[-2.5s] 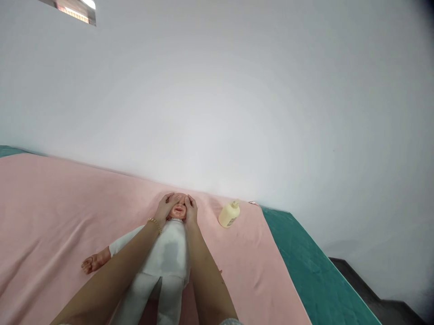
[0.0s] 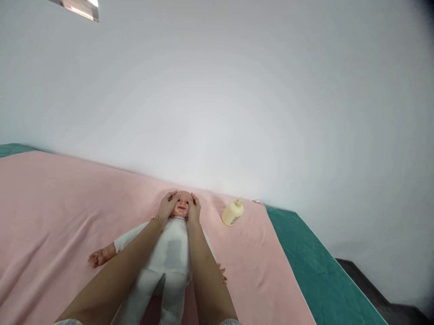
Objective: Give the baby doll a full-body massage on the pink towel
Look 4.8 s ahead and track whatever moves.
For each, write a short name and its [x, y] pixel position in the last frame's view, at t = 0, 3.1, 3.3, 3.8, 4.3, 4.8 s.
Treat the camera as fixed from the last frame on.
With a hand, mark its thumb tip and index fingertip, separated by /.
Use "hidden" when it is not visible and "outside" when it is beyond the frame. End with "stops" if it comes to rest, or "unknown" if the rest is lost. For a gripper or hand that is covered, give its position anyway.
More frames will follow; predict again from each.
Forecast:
left hand: [179, 193]/[178, 192] [179, 193]/[179, 192] [179, 193]/[179, 192] [177, 193]/[177, 191] [181, 209]/[176, 194] [178, 209]/[172, 195]
right hand: [188, 196]/[190, 194] [189, 196]/[191, 194] [190, 197]/[191, 194] [192, 198]/[191, 194] [179, 214]/[193, 199] [182, 214]/[193, 199]

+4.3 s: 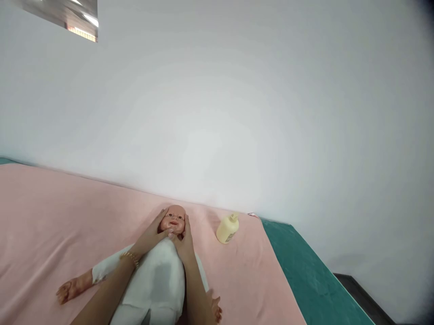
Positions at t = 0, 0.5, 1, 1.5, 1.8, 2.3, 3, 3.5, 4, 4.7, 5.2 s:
left hand: [172, 227]/[167, 209] [168, 227]/[163, 211] [165, 225]/[162, 212] [168, 229]/[162, 213] [167, 227]/[162, 213] [162, 222]/[163, 213] [168, 228]/[162, 214] [167, 227]/[162, 214] [165, 226]/[162, 214] [163, 225]/[162, 214] [167, 227]/[161, 214]
right hand: [170, 233]/[185, 214] [172, 232]/[185, 214] [181, 226]/[186, 216] [171, 232]/[185, 216] [175, 230]/[185, 216] [184, 225]/[186, 216] [174, 231]/[185, 216] [178, 229]/[186, 216] [177, 229]/[185, 216] [183, 227]/[186, 216] [173, 232]/[185, 216]

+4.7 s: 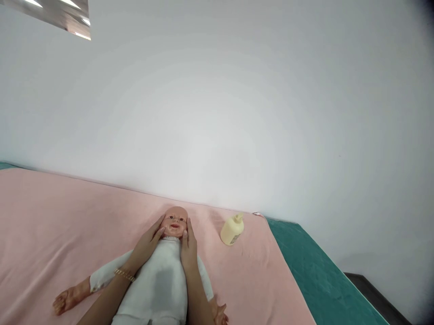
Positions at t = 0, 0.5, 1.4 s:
right hand: [186, 229]/[188, 218] [175, 234]/[187, 217] [185, 228]/[188, 218]

